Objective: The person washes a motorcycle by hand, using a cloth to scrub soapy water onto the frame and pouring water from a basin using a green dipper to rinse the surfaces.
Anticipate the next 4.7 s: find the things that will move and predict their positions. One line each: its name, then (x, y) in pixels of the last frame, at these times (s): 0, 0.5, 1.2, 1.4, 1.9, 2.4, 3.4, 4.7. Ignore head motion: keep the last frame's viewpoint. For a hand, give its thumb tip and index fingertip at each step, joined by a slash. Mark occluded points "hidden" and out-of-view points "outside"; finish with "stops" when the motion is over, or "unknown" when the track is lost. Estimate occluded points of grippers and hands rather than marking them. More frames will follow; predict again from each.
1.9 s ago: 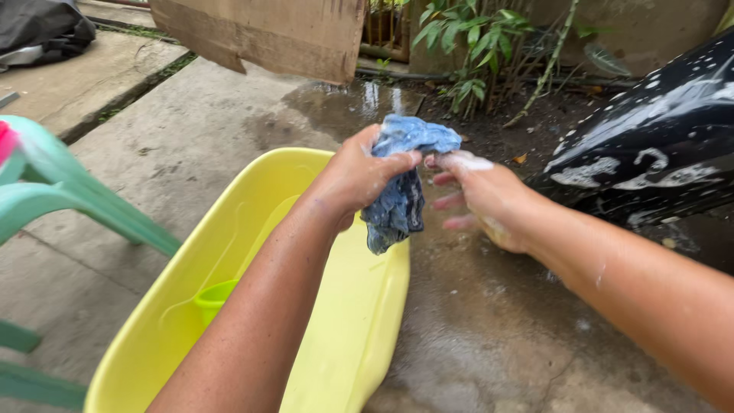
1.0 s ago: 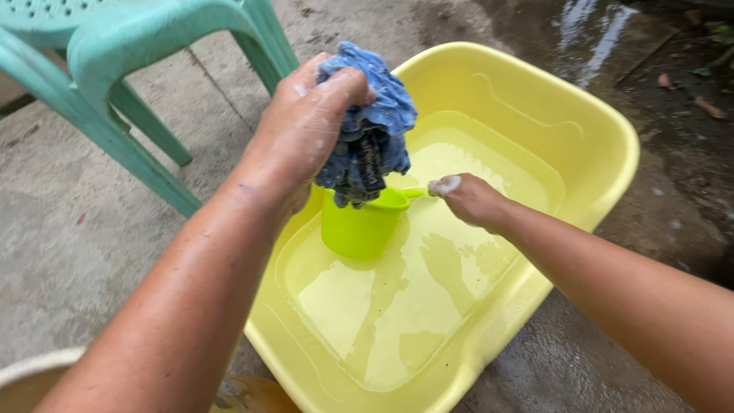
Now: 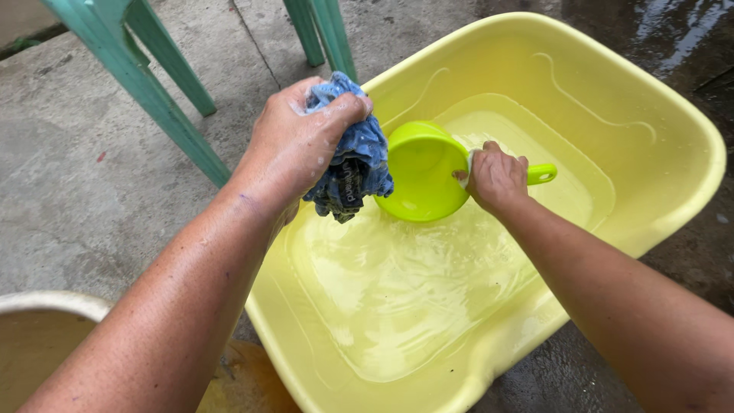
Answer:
blue cloth: (350, 149) (337, 138) hidden hidden hidden hidden hidden hidden
green plastic dipper: (424, 172) (412, 195) hidden hidden hidden hidden hidden hidden
left hand: (364, 102)/(358, 112) (348, 88)/(334, 93) unknown
right hand: (458, 174)/(476, 168) (424, 250)/(428, 267) outside unknown

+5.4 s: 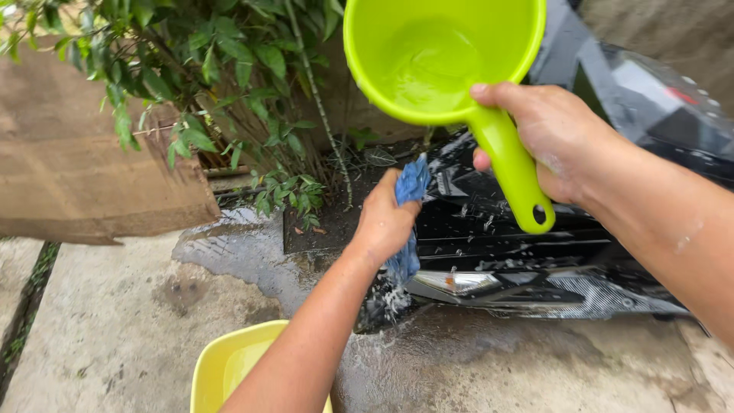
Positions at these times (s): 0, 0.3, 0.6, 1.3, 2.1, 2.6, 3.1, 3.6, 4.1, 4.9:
blue cloth: (408, 218) (439, 188) (458, 162) (576, 134) (586, 94) (536, 106) (537, 132) (527, 133) (602, 200) (626, 204)
green plastic dipper: (445, 48) outside outside outside outside outside outside outside outside outside
left hand: (418, 197)/(410, 182) (461, 115)/(439, 151) (494, 71)/(473, 88) (644, 49)/(629, 8) (633, 110)/(618, 89) (611, 96)/(600, 66) (590, 118)/(541, 86) (575, 119)/(541, 81) (676, 243)/(716, 192) (667, 234)/outside
right hand: (479, 91)/(472, 112) (571, 56)/(555, 74) (713, 67)/(678, 64) outside outside outside outside outside outside outside

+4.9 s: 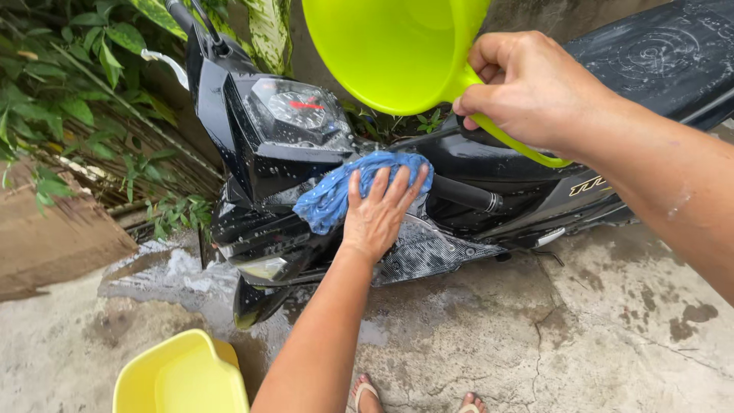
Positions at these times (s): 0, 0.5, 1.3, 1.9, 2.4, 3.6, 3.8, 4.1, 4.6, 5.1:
blue cloth: (350, 188) (392, 201) (450, 191) (605, 198) outside outside outside outside stops
green plastic dipper: (392, 44) (453, 53) (450, 54) outside outside outside outside outside outside outside
left hand: (397, 204)/(425, 167) (446, 201)/(444, 187) (435, 164)/(430, 165) (564, 172)/(569, 146) (701, 93)/(681, 61) outside outside (726, 27)/(688, 12) outside (610, 50)/(555, 34)
right hand: (461, 102)/(460, 95) (520, 93)/(517, 87) (520, 124)/(517, 91) (731, 69)/(708, 38) outside outside outside outside outside outside

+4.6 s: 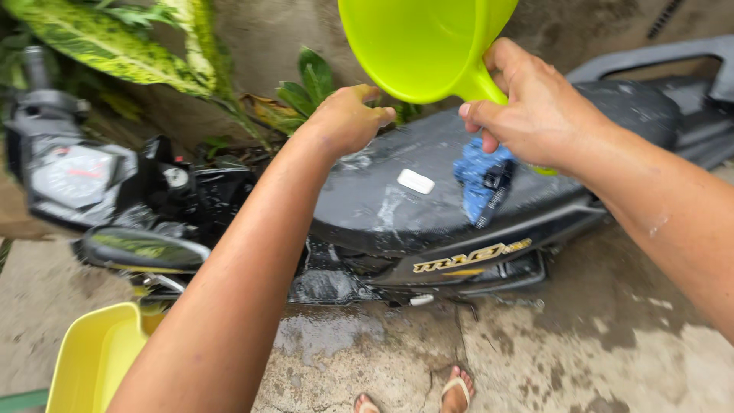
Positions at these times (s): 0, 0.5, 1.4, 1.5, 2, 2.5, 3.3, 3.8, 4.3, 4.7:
green plastic dipper: (424, 39) (157, 89) outside outside outside outside outside outside outside outside
left hand: (392, 113)/(375, 91) (161, 169)/(148, 142) outside outside outside outside outside outside outside outside
right hand: (467, 111)/(473, 81) (229, 145)/(230, 119) outside outside outside outside outside outside outside outside

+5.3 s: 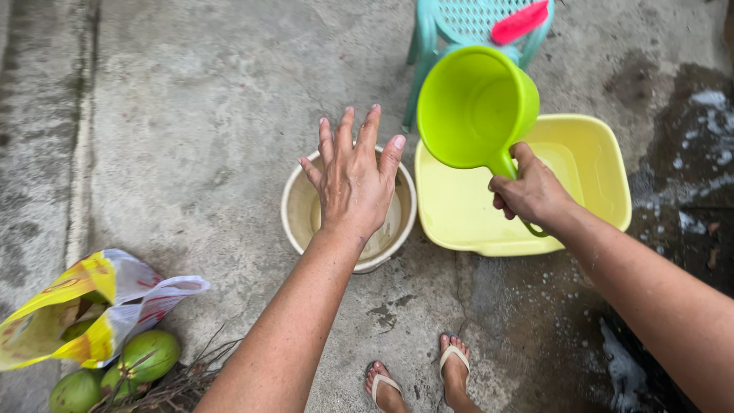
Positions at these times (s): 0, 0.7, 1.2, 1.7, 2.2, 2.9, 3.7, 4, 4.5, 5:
green plastic dipper: (476, 108) (517, 196) (498, 208) (460, 201) (526, 192) outside outside outside outside hidden
left hand: (400, 142)/(374, 110) (428, 186)/(416, 162) (424, 197)/(414, 175) (429, 195)/(416, 170) (481, 169)/(471, 124) outside outside outside outside unknown
right hand: (495, 182)/(501, 165) (515, 229)/(518, 238) (491, 238)/(497, 242) (474, 236)/(470, 246) (562, 274)/(556, 288) outside outside outside outside unknown

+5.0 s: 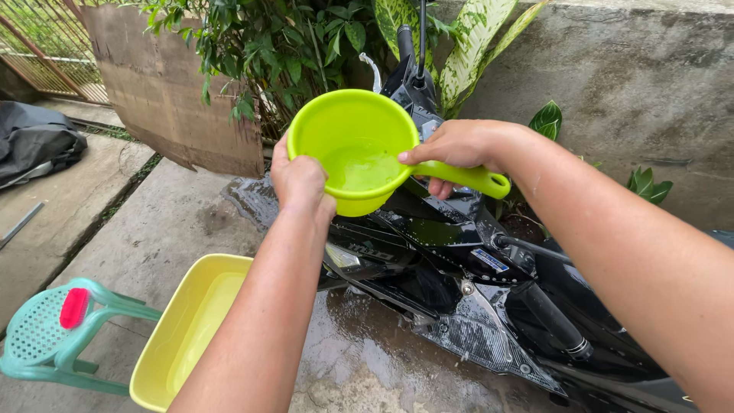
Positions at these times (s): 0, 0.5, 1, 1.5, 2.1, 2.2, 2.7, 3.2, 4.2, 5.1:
green plastic dipper: (353, 149) (420, 120) (509, 70) (501, 64) (530, 89) (521, 88) (525, 100) (533, 128) (671, 172) outside
left hand: (318, 158)/(302, 123) (375, 135)/(368, 84) (424, 127)/(409, 113) (439, 141)/(427, 115) (487, 177)/(465, 146) (481, 164)/(462, 132) (472, 183)/(418, 156) (470, 212)/(429, 184) (541, 234)/(531, 225) (622, 254)/(564, 222)
right hand: (402, 158)/(417, 176) (476, 156)/(480, 178) (564, 105)/(561, 124) (534, 113)/(534, 119) (572, 138)/(575, 137) (563, 139)/(564, 144) (567, 147)/(570, 151) (587, 172)/(585, 174) outside outside

